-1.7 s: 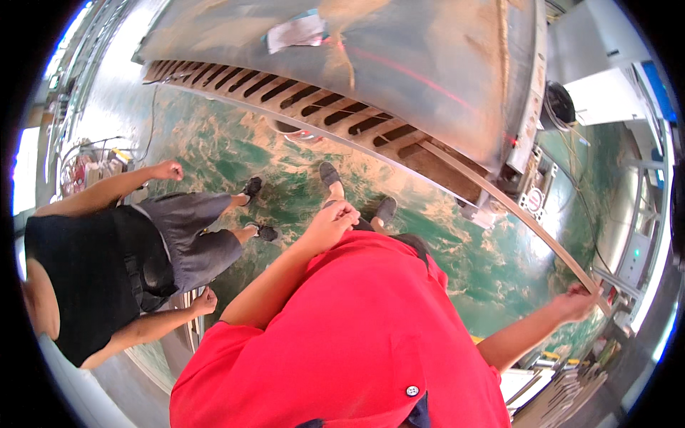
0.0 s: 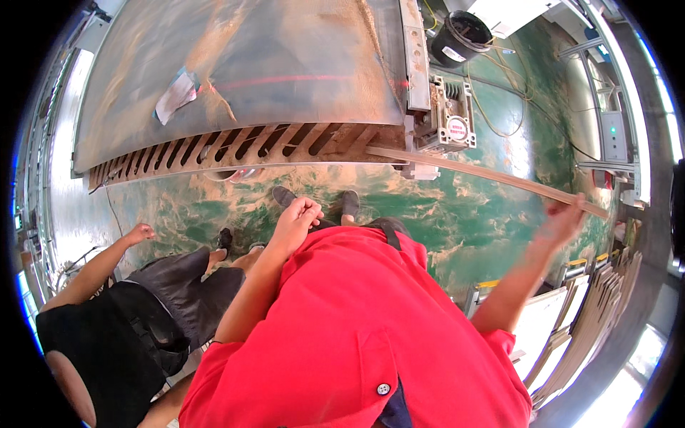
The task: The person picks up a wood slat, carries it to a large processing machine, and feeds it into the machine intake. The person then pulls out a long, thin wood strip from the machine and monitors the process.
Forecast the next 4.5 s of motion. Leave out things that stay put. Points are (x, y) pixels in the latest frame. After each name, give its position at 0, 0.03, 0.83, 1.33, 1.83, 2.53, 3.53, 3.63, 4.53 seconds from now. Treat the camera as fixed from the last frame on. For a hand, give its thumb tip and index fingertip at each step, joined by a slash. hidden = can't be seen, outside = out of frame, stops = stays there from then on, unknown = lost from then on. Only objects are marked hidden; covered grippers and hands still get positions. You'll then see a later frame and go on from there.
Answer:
long thin wood strip: (492, 175) (486, 177) (469, 172) (423, 162) (409, 165) (429, 187) (423, 171) (426, 175) (443, 163)
left hand: (316, 207)/(318, 211) (317, 207)/(319, 210) (324, 208)/(323, 213) (290, 189)/(282, 193) (218, 202)/(214, 204) (291, 176)/(288, 181) (271, 207)/(271, 206) (269, 211)/(269, 211) (278, 226)/(278, 231)
right hand: (586, 205)/(577, 203) (575, 200)/(567, 198) (542, 194)/(536, 194) (472, 172)/(465, 176) (448, 170)/(442, 173) (483, 196)/(475, 199) (472, 173)/(467, 180) (471, 177)/(467, 183) (520, 178)/(509, 184)

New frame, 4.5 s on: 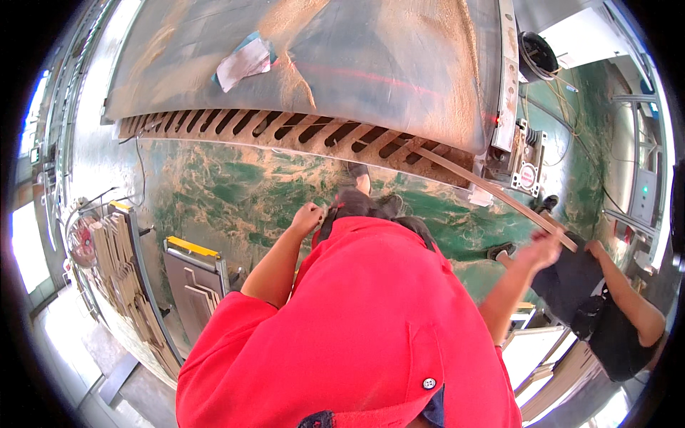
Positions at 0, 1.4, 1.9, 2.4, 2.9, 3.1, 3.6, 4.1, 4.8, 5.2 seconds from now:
long thin wood strip: (498, 193) (518, 197) (505, 188) (483, 179) (483, 184) (477, 182) (527, 208) (540, 199) (481, 171) (459, 170)
left hand: (320, 209)/(318, 214) (325, 230)/(321, 232) (321, 235)/(317, 239) (323, 231)/(321, 233) (317, 236)/(315, 244) (322, 232)/(318, 236) (324, 224)/(319, 227) (332, 221)/(328, 223) (314, 230)/(310, 233) (302, 209)/(300, 213)
right hand: (560, 229)/(549, 231) (588, 252)/(578, 249) (566, 225)/(555, 226) (528, 203)/(520, 206) (527, 199)/(525, 196) (515, 197)/(514, 194) (601, 259)/(595, 258) (620, 263)/(618, 261) (563, 208)/(558, 206) (518, 192)/(523, 193)

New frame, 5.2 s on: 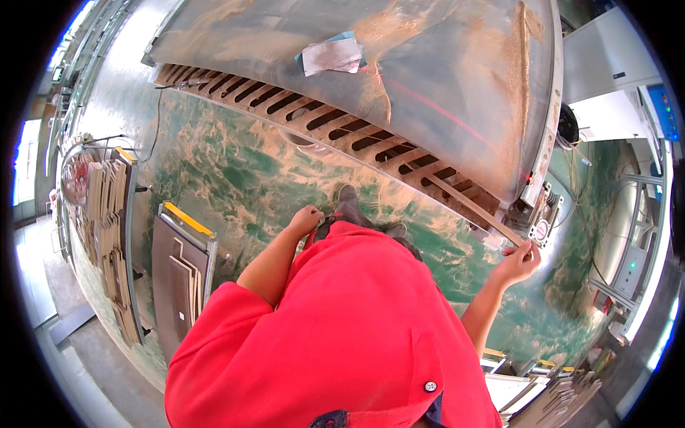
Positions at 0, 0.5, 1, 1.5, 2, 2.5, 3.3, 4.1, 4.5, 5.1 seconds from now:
long thin wood strip: (481, 213) (462, 208) (494, 246) (455, 205) (517, 248) (471, 217) (463, 212) (469, 216) (490, 234) (543, 280)
left hand: (321, 214)/(317, 218) (316, 201)/(312, 206) (322, 203)/(317, 207) (319, 204)/(314, 206) (324, 202)/(321, 208) (321, 203)/(316, 208) (321, 202)/(317, 206) (317, 200)/(312, 202) (339, 192)/(336, 194) (459, 218)/(468, 191)
right hand: (527, 242)/(531, 244) (496, 227)/(499, 233) (543, 310)/(541, 311) (481, 223)/(483, 227) (583, 326)/(582, 326) (510, 247)/(512, 246) (498, 239)/(503, 242) (513, 251)/(519, 249) (543, 288)/(549, 286) (588, 386)/(595, 380)

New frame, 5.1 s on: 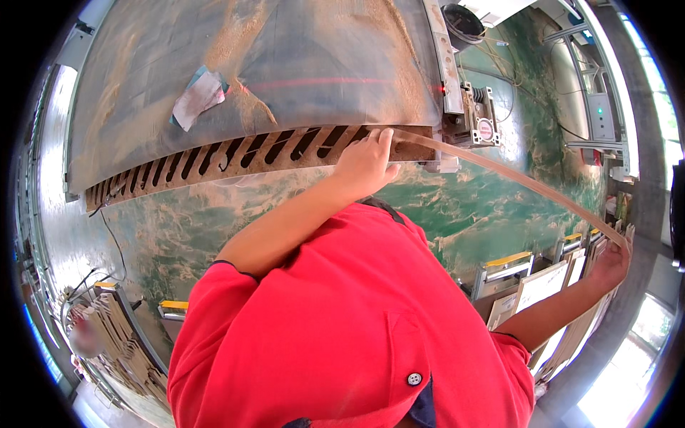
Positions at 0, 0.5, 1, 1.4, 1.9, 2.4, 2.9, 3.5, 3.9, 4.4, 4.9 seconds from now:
long thin wood strip: (514, 175) (523, 201) (554, 161) (322, 53) (350, 98) (377, 110) (450, 158) (482, 163) (396, 150) (441, 147) (377, 150)
left hand: (396, 166)/(390, 137) (413, 173)/(408, 161) (438, 152)/(426, 146) (356, 54)/(374, 70) (368, 93)/(385, 102) (446, 132)/(460, 153) (397, 217)/(392, 220) (294, 213)/(289, 220) (276, 227)/(278, 233) stops
right hand: (621, 246)/(624, 237) (640, 277)/(645, 269) unknown

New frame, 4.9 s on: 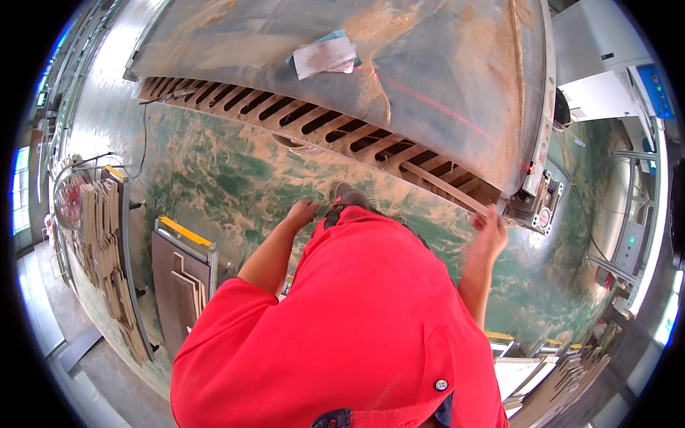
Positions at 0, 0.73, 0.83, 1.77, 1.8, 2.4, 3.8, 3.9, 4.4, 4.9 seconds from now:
long thin wood strip: (447, 188) (476, 202) (445, 188) (475, 202) (482, 205) (536, 247) (507, 231) (521, 243) (511, 239) (524, 251)
right hand: (496, 210)/(489, 212) (526, 235)/(518, 234) (502, 220)/(494, 220) (550, 234)/(540, 234) (563, 243)/(553, 242) (621, 349)/(615, 341) (568, 281)/(560, 274) (583, 306)/(576, 299) (567, 287)/(559, 280) (589, 320)/(582, 314)

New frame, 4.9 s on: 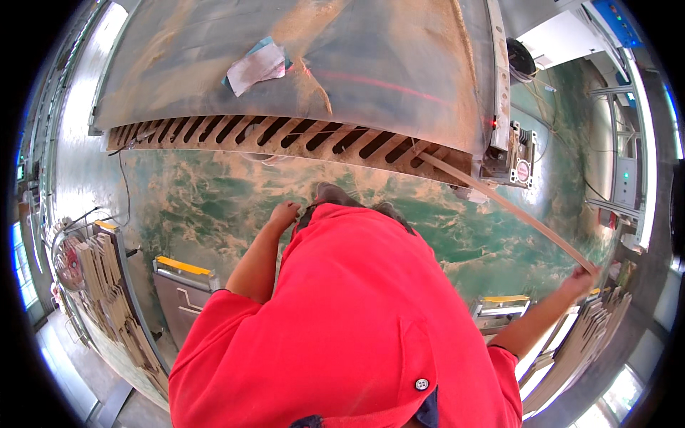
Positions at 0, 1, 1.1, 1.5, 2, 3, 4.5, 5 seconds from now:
long thin wood strip: (514, 210) (441, 176) (413, 160) (320, 148) (332, 159) (335, 159) (329, 158) (320, 128)
left hand: (300, 205)/(299, 210) (292, 195)/(295, 198) (279, 186)/(283, 188) (219, 154)/(214, 149) (247, 146)/(246, 141) (252, 148)/(249, 146) (245, 149)/(242, 143) (251, 127)/(248, 122)
right hand: (598, 268)/(589, 262) (578, 226)/(565, 214) (558, 203)/(543, 191) (468, 162)/(452, 159) (442, 173)/(438, 171) (426, 170)/(426, 169) (410, 170)/(413, 167) (413, 153)/(418, 149)

